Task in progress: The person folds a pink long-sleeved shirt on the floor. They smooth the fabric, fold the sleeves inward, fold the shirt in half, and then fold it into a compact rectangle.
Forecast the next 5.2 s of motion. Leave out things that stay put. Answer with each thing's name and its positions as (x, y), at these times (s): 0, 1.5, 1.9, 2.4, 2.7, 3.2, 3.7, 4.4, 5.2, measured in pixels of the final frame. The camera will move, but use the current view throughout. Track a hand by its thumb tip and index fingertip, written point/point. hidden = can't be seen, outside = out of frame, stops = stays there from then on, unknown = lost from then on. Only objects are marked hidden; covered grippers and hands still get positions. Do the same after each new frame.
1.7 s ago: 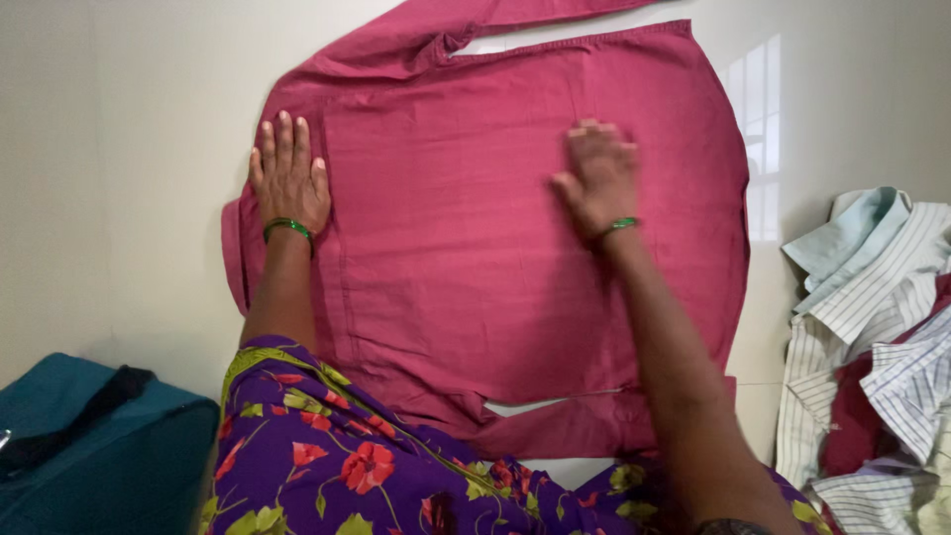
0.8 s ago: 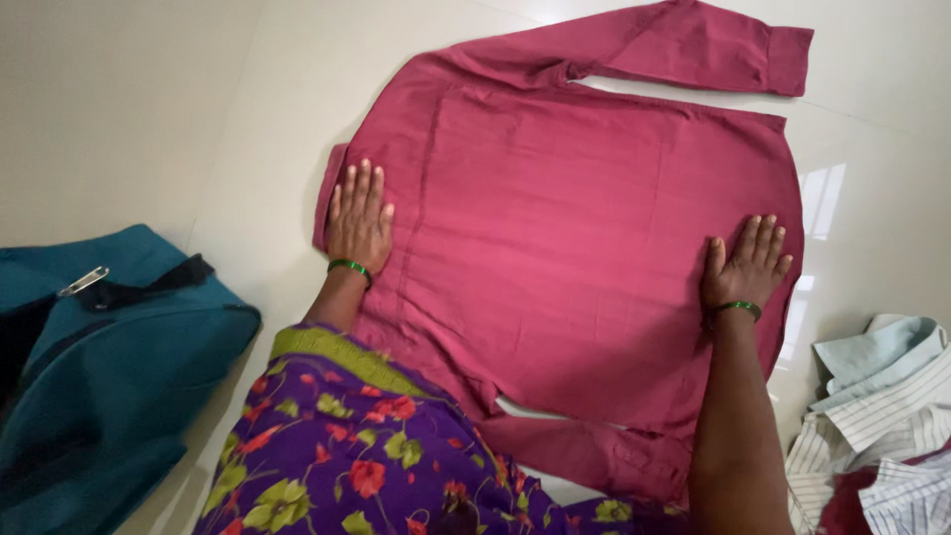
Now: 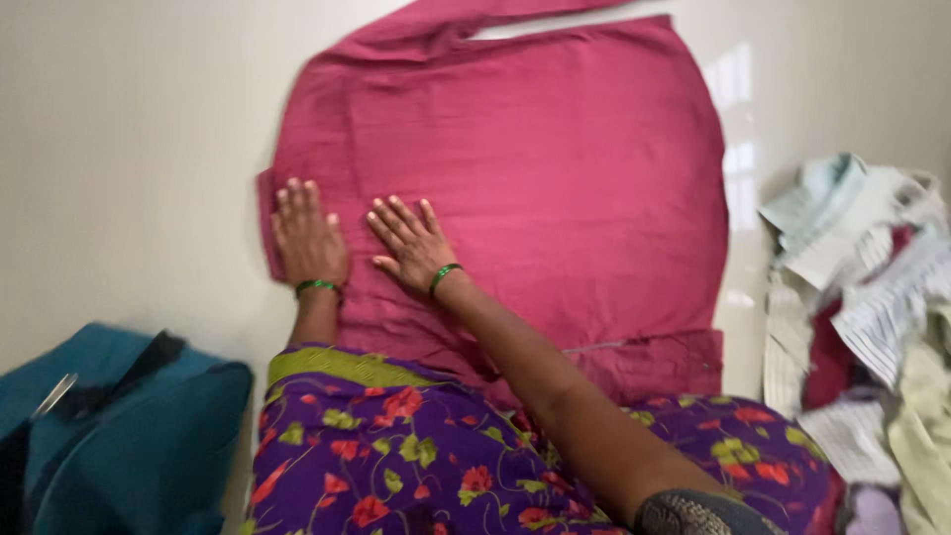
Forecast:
left hand: (332, 215)/(306, 182) (324, 201)/(302, 167) (322, 202)/(300, 167) (319, 199)/(297, 165) (316, 138)/(310, 118) (330, 95)/(304, 59) (324, 87)/(300, 48) (312, 93)/(292, 53) (312, 96)/(288, 57)
right hand: (370, 260)/(368, 212) (580, 153)/(610, 115) (635, 151)/(665, 118) (646, 135)/(677, 109) (472, 127)/(483, 84) (483, 88)/(492, 44) (579, 27)/outside (502, 66)/(507, 23) (468, 110)/(489, 63)

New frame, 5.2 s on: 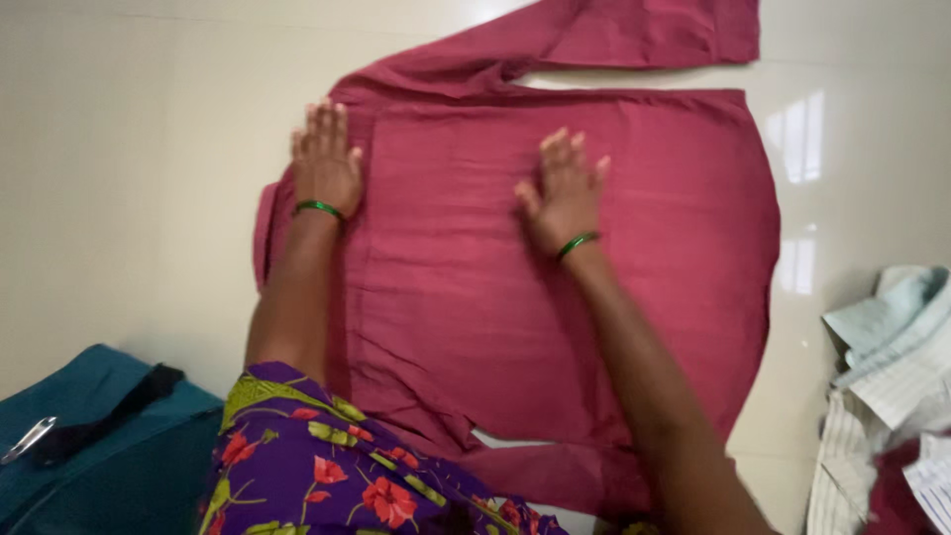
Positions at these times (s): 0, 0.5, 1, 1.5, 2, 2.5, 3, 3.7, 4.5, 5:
pink long-sleeved shirt: (517, 267) (517, 267) (517, 267) (517, 267) (517, 267) (517, 267) (517, 267) (522, 316) (522, 308) (524, 320)
left hand: (357, 151)/(339, 110) (370, 162)/(346, 120) (381, 246)/(364, 203) (374, 291)/(349, 253) (372, 296)/(345, 256) (377, 346)/(335, 296) (376, 413)/(335, 318) (396, 426)/(351, 351) (400, 433)/(359, 354) (393, 440)/(355, 356)
right hand: (521, 187)/(552, 139) (641, 205)/(678, 167) (656, 238)/(704, 210) (461, 313)/(482, 265) (719, 338)/(752, 311) (499, 341)/(523, 298) (559, 385)/(584, 343) (621, 533)/(628, 512) (625, 456)/(629, 439) (642, 472)/(653, 460)

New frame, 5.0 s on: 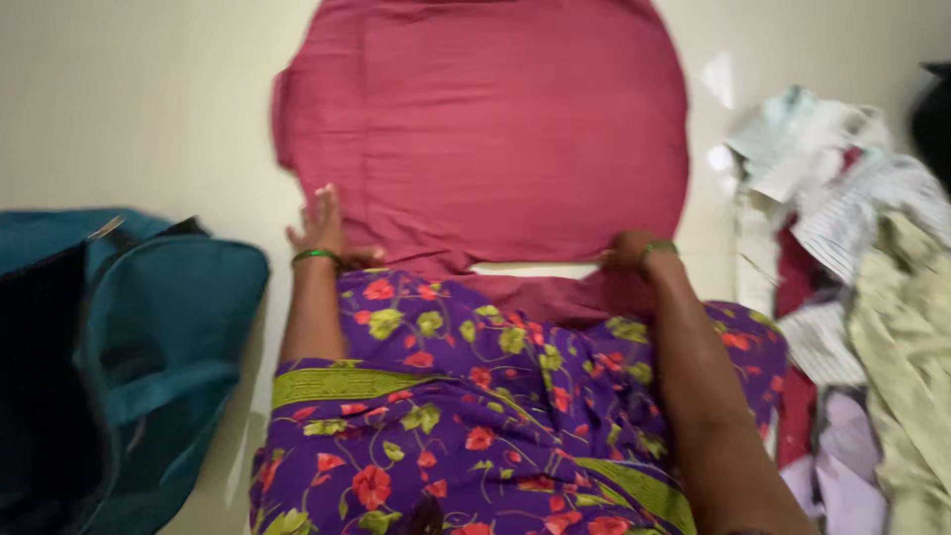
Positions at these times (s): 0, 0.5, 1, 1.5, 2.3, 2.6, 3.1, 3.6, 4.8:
pink long-sleeved shirt: (483, 126) (478, 107) stops
left hand: (378, 260)/(329, 189) (366, 240)/(308, 169) (362, 247)/(304, 166) (409, 199)/(382, 146) (348, 198)/(334, 154) (364, 211)/(324, 161) (385, 248)/(353, 171) (389, 237)/(342, 167) (433, 179)/(422, 139)
right hand: (603, 259)/(614, 252) (369, 182)/(371, 141) (494, 212)/(509, 166) (570, 192)/(615, 170) (567, 195)/(610, 171) (540, 186)/(580, 156) (577, 213)/(598, 168) (593, 168)/(589, 198) (510, 173)/(521, 133)

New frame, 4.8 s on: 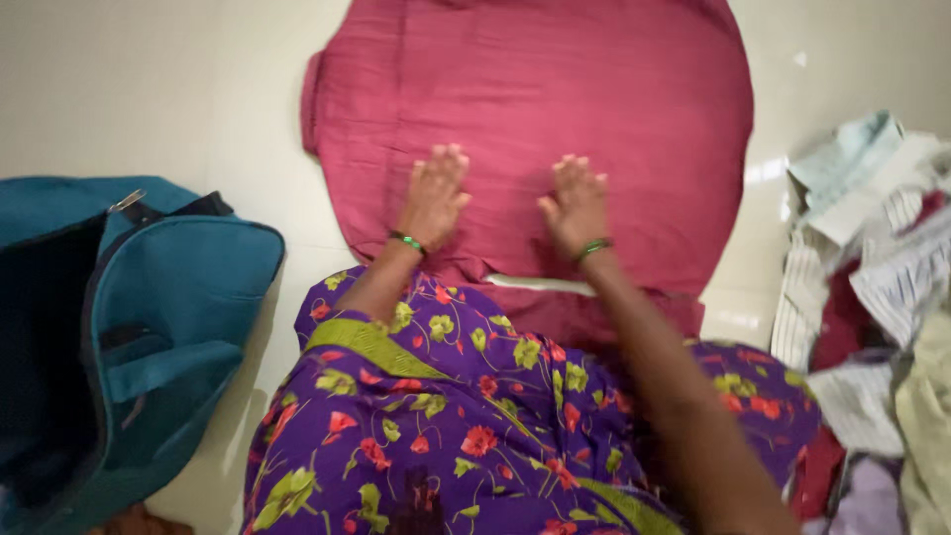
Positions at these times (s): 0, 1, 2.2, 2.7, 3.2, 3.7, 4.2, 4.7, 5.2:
pink long-sleeved shirt: (528, 126) (528, 126) (535, 134) (541, 103) (552, 35) (542, 23) (538, 72) (533, 80) (542, 64)
left hand: (466, 195)/(461, 155) (376, 195)/(360, 151) (436, 255)/(435, 257) (424, 213)/(426, 214) outside (327, 87)/(306, 59) (336, 134)/(326, 105) (397, 139)/(401, 123) (407, 147)/(413, 123)
right hand: (544, 201)/(561, 162) (740, 247)/(756, 232) (674, 281)/(672, 272) (699, 250)/(697, 239) (748, 108)/(748, 105) (757, 117)/(752, 126) (724, 185)/(731, 167) (562, 225)/(569, 209) (735, 0)/outside

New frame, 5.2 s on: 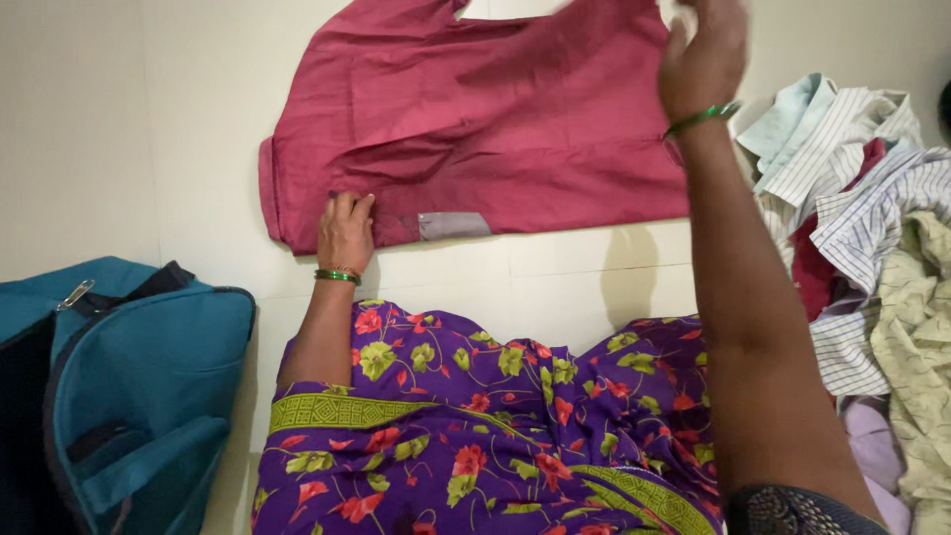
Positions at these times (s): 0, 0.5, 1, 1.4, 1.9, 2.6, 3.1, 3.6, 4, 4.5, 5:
left hand: (371, 222)/(372, 198) (395, 220)/(378, 177) (397, 222)/(372, 176) (364, 202)/(359, 192) (365, 205)/(356, 187) (380, 207)/(384, 186) (378, 206)/(383, 187) (382, 209)/(384, 191) (404, 209)/(394, 189) (442, 224)/(438, 185) (358, 217)/(331, 176)
right hand: (672, 33)/(673, 16) (435, 246)/(429, 199) (740, 153)/(745, 150) (679, 122)/(692, 129) (686, 131)/(698, 128) (504, 176)/(509, 162) (516, 160)/(519, 160) (270, 382)/(220, 380) (406, 240)/(411, 215) (508, 206)/(522, 159) (504, 208)/(520, 162)

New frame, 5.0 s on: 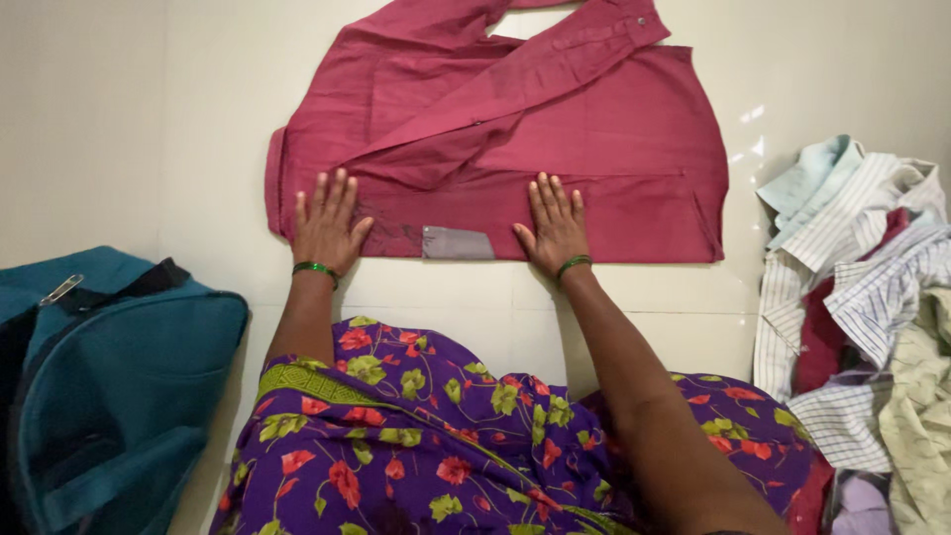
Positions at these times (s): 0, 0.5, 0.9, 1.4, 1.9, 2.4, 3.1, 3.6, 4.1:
left hand: (371, 218)/(350, 176) (352, 209)/(320, 167) (392, 216)/(374, 176) (368, 208)/(347, 170) (365, 209)/(353, 168) (365, 206)/(352, 167) (366, 205)/(352, 166) (367, 211)/(353, 171) (392, 257)/(401, 248)
right hand: (515, 226)/(535, 184) (517, 226)/(536, 183) (517, 225)/(536, 182) (514, 212)/(538, 173) (376, 250)/(373, 202) (497, 230)/(510, 186) (650, 214)/(683, 181) (686, 222)/(719, 191) (655, 265)/(660, 253)

